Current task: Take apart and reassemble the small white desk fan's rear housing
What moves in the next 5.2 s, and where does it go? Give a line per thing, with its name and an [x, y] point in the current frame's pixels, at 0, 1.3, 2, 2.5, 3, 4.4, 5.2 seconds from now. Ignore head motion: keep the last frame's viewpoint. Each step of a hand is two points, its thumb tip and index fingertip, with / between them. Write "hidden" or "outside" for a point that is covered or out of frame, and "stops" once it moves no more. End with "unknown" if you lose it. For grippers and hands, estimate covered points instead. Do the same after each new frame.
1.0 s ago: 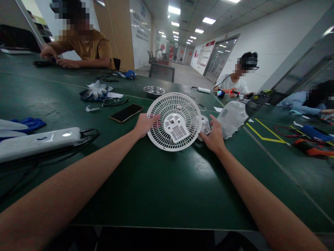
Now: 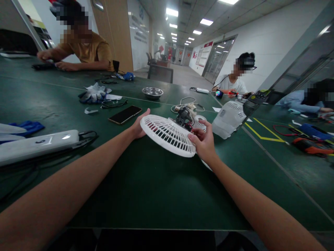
white fan grille with motor: [171, 133] [169, 140] [168, 142] [168, 142] [168, 142] [168, 146] [171, 147]
white vented motor cover: hidden [201, 121] [181, 126] stops
left hand: [152, 109]/[161, 118] [161, 122]/[163, 124] [161, 122]/[164, 124] [162, 122]/[164, 124] [162, 122]/[164, 124] [174, 139]/[175, 125] [177, 149]/[177, 111]
right hand: [187, 135]/[198, 122] [202, 124]/[208, 119] [182, 137]/[191, 119] [183, 139]/[191, 119] [183, 139]/[190, 118] [180, 141]/[187, 120] [179, 145]/[184, 118]

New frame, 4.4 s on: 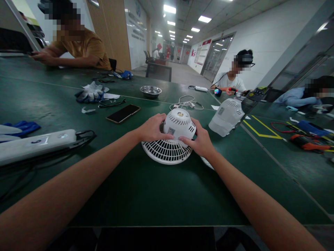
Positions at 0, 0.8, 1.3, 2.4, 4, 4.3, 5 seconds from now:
white fan grille with motor: [167, 144] [170, 145] [170, 145] [170, 145] [178, 123] [176, 124] [168, 120]
white vented motor cover: [179, 125] [178, 126] [179, 127] [178, 127] [188, 125] [195, 126] [206, 127]
left hand: [173, 137]/[174, 123] [176, 147]/[175, 109] [177, 146]/[178, 108] [171, 150]/[176, 108] [166, 117]/[162, 119] [165, 116]/[160, 118] [157, 116]/[153, 116]
right hand: [179, 139]/[186, 118] [178, 143]/[183, 116] [184, 144]/[183, 116] [185, 144]/[183, 117] [193, 124]/[181, 126] unknown

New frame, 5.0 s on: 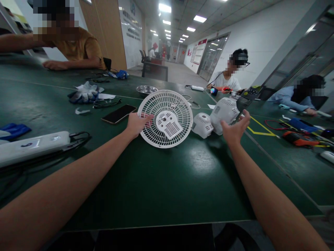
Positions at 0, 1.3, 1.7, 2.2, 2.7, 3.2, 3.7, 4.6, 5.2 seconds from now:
white vented motor cover: [202, 125] [202, 125] [205, 126] [205, 125] [205, 125] [214, 126] [218, 126] stops
white vented motor cover: [228, 108] [219, 98] [224, 100] [223, 99] [222, 99] [233, 101] [238, 102] [245, 101] [240, 103]
stack of white motor covers: [222, 117] [212, 113] [216, 114] [215, 113] [215, 113] [224, 113] [228, 114] [231, 114] [229, 115]
right hand: [222, 121]/[242, 110] [208, 120]/[224, 115] [210, 121]/[223, 117] [214, 117]/[223, 114] [213, 118]/[221, 115] [224, 115]/[237, 110] [230, 114]/[243, 110] [238, 114]/[249, 110] [231, 116]/[246, 109]

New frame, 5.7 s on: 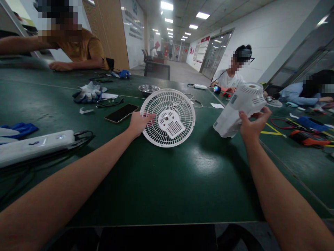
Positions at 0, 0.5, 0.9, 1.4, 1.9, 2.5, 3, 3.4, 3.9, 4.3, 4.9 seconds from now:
white fan grille with motor: [168, 118] [168, 118] [167, 118] [167, 118] [168, 118] [167, 118] [170, 120] [178, 123] [167, 136] [167, 136] [169, 139]
white vented motor cover: [250, 98] [215, 106] [201, 123] [200, 126] [200, 126] [202, 122] [204, 123] [201, 122] [197, 122] [204, 117] [181, 120]
stack of white motor covers: [234, 116] [234, 116] [234, 116] [234, 116] [231, 115] [227, 114] stops
white vented motor cover: hidden hidden [240, 108] [240, 108] [238, 107] [234, 105] stops
left hand: [156, 115]/[154, 115] [156, 115]/[154, 115] [156, 115]/[154, 115] [156, 115]/[154, 115] [156, 115]/[154, 115] [156, 115]/[154, 115] [157, 111]/[152, 114] [145, 102]/[157, 121] [160, 118]/[160, 121] [159, 119]/[161, 114] [161, 122]/[169, 118]
right hand: [240, 113]/[260, 106] [215, 118]/[226, 110] [198, 134]/[206, 127] [229, 117]/[253, 108] unknown

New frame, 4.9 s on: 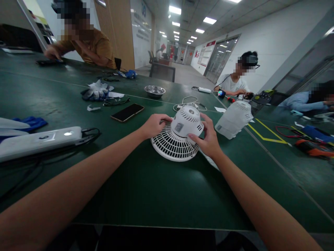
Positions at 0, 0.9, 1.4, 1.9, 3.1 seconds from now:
left hand: [166, 123]/[175, 120] [177, 135]/[177, 125] [176, 137]/[178, 128] [177, 138]/[177, 127] [179, 144]/[184, 113]
right hand: [189, 135]/[198, 113] [189, 139]/[193, 116] [188, 138]/[191, 115] [185, 140]/[191, 116] [188, 145]/[191, 116]

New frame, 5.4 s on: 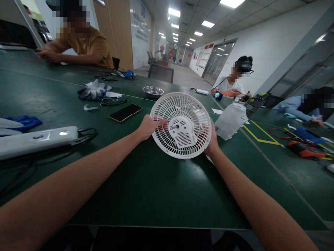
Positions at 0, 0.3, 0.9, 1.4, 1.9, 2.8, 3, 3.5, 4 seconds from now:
white fan grille with motor: [181, 125] [176, 123] stops
white vented motor cover: [196, 127] [215, 121] [210, 129] [210, 129] [210, 129] [219, 131] [221, 132] [222, 132] hidden
stack of white motor covers: [231, 121] [231, 121] [231, 121] [232, 118] [224, 114] [233, 117] [235, 118] [235, 119] [236, 121]
white vented motor cover: [237, 113] [237, 113] [237, 113] [235, 113] [231, 103] [243, 107] [246, 108] [246, 108] [215, 113]
right hand: [204, 124]/[204, 116] [212, 128]/[223, 117] [229, 126]/[251, 117] [221, 130]/[235, 127] [214, 124]/[229, 120] unknown

